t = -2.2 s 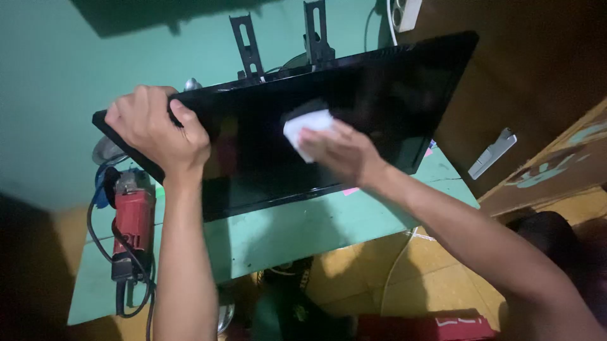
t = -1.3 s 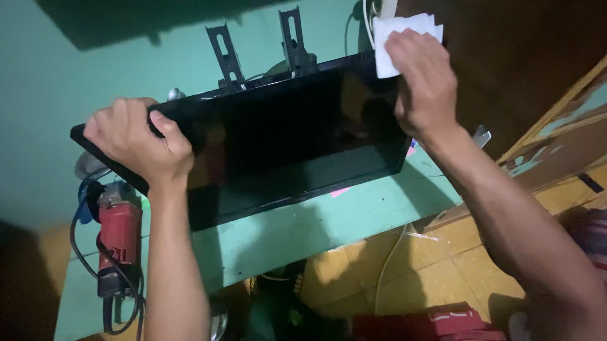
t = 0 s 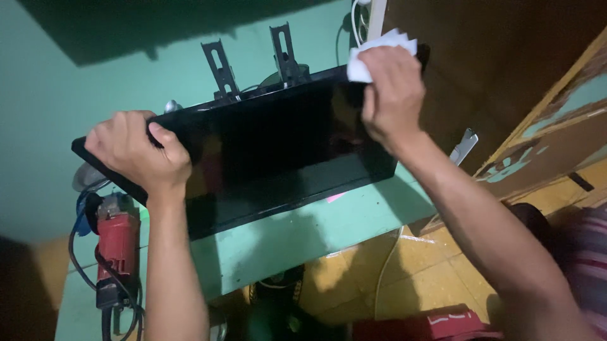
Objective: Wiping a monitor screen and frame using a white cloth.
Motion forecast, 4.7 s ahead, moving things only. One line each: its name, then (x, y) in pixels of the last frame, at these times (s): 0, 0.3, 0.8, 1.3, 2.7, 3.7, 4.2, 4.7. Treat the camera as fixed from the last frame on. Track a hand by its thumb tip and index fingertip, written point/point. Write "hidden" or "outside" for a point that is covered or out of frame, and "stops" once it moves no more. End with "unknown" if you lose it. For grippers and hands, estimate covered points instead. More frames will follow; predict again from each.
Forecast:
white cloth: (379, 54) (302, 74) (311, 71) (386, 54) (359, 62) (242, 96) (207, 184) (200, 160)
left hand: (160, 127)/(155, 128) (159, 126)/(153, 125) (157, 126)/(152, 124) (158, 127)/(155, 127) (161, 128)/(155, 126) (160, 219)/(170, 203) stops
right hand: (370, 86)/(364, 57) (303, 104)/(288, 75) (319, 99)/(300, 72) (385, 75)/(369, 55) (359, 86)/(346, 61) (251, 118)/(227, 100) (230, 199)/(206, 192) (215, 182)/(192, 174)

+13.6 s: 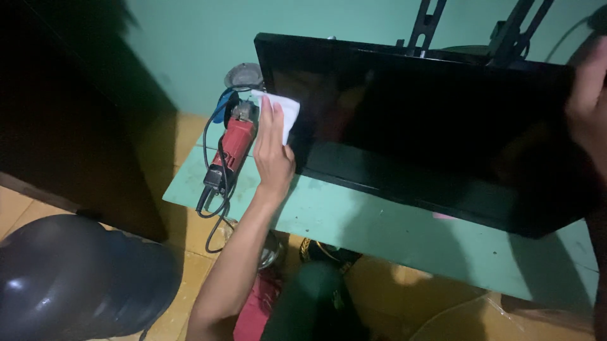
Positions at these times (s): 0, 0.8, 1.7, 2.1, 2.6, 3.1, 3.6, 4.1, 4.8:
white cloth: (280, 114) (278, 83) (285, 153) (332, 84) (346, 150) (277, 155) (295, 163) (299, 159) (345, 175)
left hand: (278, 141)/(275, 102) (274, 110)/(274, 74) (281, 165)/(284, 143) (323, 112)/(329, 72) (332, 162)/(349, 142) (285, 167)/(283, 142) (292, 174)/(293, 153) (302, 170)/(296, 159) (336, 181)/(336, 175)
right hand: (577, 85)/(592, 66) (571, 82)/(591, 67) (582, 58)/(569, 74) (585, 67)/(573, 84) (582, 58)/(570, 80) (581, 76)/(568, 78) (557, 89)/(568, 76) (571, 81)/(580, 69) (568, 93)/(582, 73)

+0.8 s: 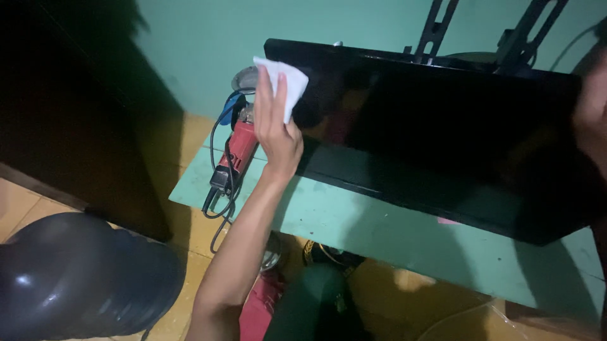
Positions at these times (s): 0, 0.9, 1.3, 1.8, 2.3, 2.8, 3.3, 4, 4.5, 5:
white cloth: (284, 85) (289, 155) (337, 87) (350, 153) (281, 156) (298, 165) (302, 161) (348, 178) (300, 154) (338, 171)
left hand: (279, 112)/(280, 76) (285, 167)/(288, 144) (328, 114)/(334, 75) (335, 164)/(353, 144) (288, 169)/(287, 144) (295, 176)/(296, 155) (305, 171)/(299, 161) (338, 184)/(339, 177) (307, 162)/(303, 150) (335, 169)/(336, 162)
right hand: (575, 88)/(595, 74) (586, 65)/(573, 80) (589, 73)/(577, 90) (586, 65)/(574, 86) (585, 83)/(572, 84) (561, 95)/(572, 82) (575, 87)/(584, 76) (572, 99)/(586, 80) (568, 93)/(579, 78) unknown

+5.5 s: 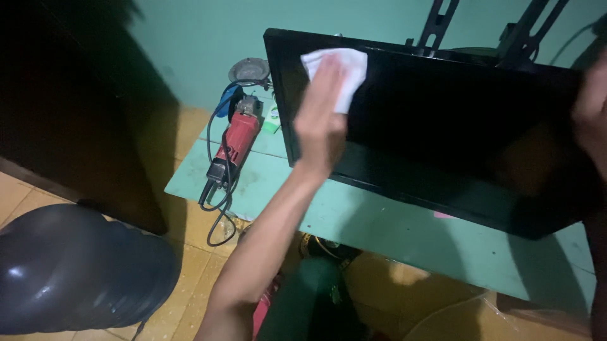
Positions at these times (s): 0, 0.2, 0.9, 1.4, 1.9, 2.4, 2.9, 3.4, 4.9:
white cloth: (338, 74) (362, 103) (367, 176) (406, 87) (394, 145) (379, 178) (425, 88) (441, 157) (364, 155)
left hand: (330, 96)/(340, 69) (359, 119)/(375, 101) (356, 188)/(372, 173) (396, 110)/(422, 85) (383, 160)/(404, 142) (370, 190)/(387, 180) (410, 114)/(425, 88) (433, 167)/(463, 155) (357, 168)/(380, 152)
right hand: (579, 88)/(595, 72) (586, 87)/(600, 69) (586, 69)/(575, 77) (589, 62)/(578, 82) (591, 59)/(577, 80) (584, 62)/(578, 84) (578, 63)/(580, 84) (582, 55)/(598, 71) (575, 59)/(578, 75)

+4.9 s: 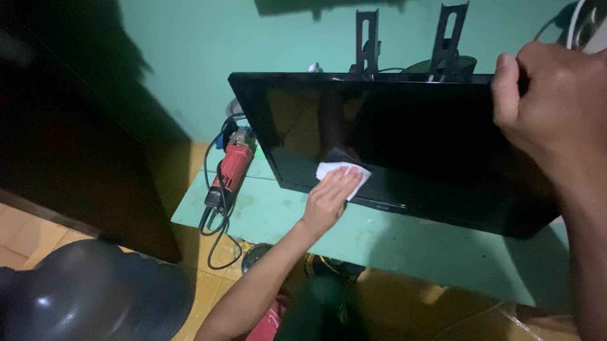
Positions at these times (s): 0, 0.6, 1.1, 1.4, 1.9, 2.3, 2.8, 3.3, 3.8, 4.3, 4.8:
white cloth: (344, 177) (327, 112) (325, 79) (257, 75) (359, 79) (297, 79) (311, 80) (299, 83) (278, 78) (300, 81) (287, 79)
left hand: (340, 190)/(357, 173) (318, 145)/(332, 116) (331, 107)/(343, 73) (270, 98)/(275, 71) (371, 105)/(379, 74) (310, 102)/(316, 74) (322, 103)/(329, 75) (328, 99)/(320, 72) (328, 103)/(302, 67) (329, 109)/(324, 72) (334, 104)/(313, 67)
right hand: (505, 72)/(517, 85) (508, 72)/(519, 87) (517, 79)/(523, 89) (515, 74)/(524, 86) (517, 79)/(529, 92) (507, 69)/(528, 83) (505, 72)/(515, 91) (507, 76)/(515, 95) (510, 66)/(531, 84) (513, 71)/(531, 94) (517, 60)/(528, 83)

